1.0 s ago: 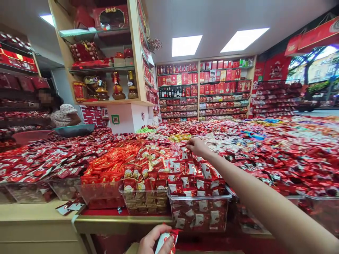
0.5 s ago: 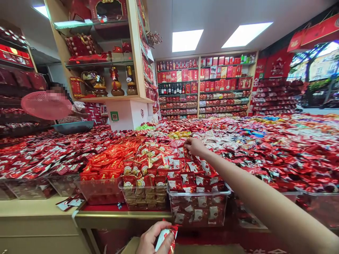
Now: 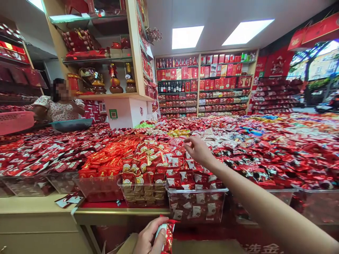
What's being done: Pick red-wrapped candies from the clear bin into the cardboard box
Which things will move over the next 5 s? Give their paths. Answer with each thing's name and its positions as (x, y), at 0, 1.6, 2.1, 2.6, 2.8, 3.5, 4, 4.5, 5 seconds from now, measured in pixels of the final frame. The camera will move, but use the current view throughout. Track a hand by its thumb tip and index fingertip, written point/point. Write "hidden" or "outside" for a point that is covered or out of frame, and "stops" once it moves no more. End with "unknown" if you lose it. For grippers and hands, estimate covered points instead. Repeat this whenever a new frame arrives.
handful of red-and-white candies: (166, 236) (182, 231) stops
red-and-white wrapped candy: hidden hidden (175, 144) (183, 148) (187, 145) hidden hidden hidden hidden
left hand: (165, 228)/(168, 219) (186, 240)/(187, 229) unknown
right hand: (185, 147)/(184, 145) (198, 209)/(195, 210) (172, 145)/(175, 145) (183, 140)/(184, 142) (191, 139)/(190, 141) (191, 153)/(188, 152) (198, 168)/(188, 147) (200, 165)/(190, 146) (199, 163)/(192, 150)

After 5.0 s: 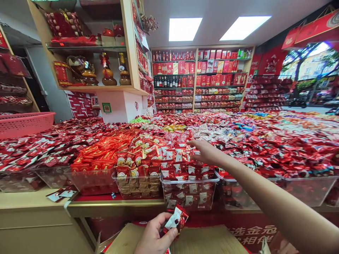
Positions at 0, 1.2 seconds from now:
handful of red-and-white candies: (176, 219) outside
left hand: (179, 227)/(179, 222) (179, 226)/(179, 234)
right hand: (192, 156)/(187, 144) (185, 216)/(186, 224)

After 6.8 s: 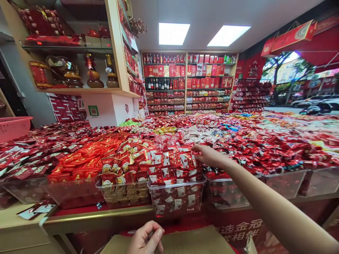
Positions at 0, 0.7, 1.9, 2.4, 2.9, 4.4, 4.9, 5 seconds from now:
handful of red-and-white candies: hidden hidden outside hidden hidden outside (160, 209) (160, 208)
red-and-white wrapped candy: (186, 158) (178, 157) (196, 159) (180, 140) (173, 144) (174, 148) hidden hidden
right hand: (196, 156)/(191, 150) (181, 160)/(181, 154) (199, 154)/(196, 150) (182, 134)/(181, 133) (180, 141)/(178, 141) (179, 160)/(179, 157) (187, 163)/(187, 163) (187, 161)/(188, 162)

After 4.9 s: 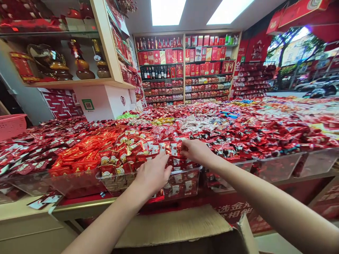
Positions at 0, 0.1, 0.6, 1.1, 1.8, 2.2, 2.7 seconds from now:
handful of red-and-white candies: (157, 195) (157, 194) (156, 191) (155, 192) (154, 218) (153, 237) (161, 201)
left hand: (169, 165)/(170, 156) (170, 165)/(171, 156) (171, 164)/(172, 155) (170, 165)/(172, 155) (173, 196)/(178, 186) (164, 198)/(167, 202) (153, 177)/(156, 176)
right hand: (183, 152)/(183, 152) (183, 150)/(184, 151) (171, 132)/(170, 131) (179, 130)/(178, 131) (191, 137)/(190, 136) (191, 135)/(189, 134) (162, 209)/(165, 208)

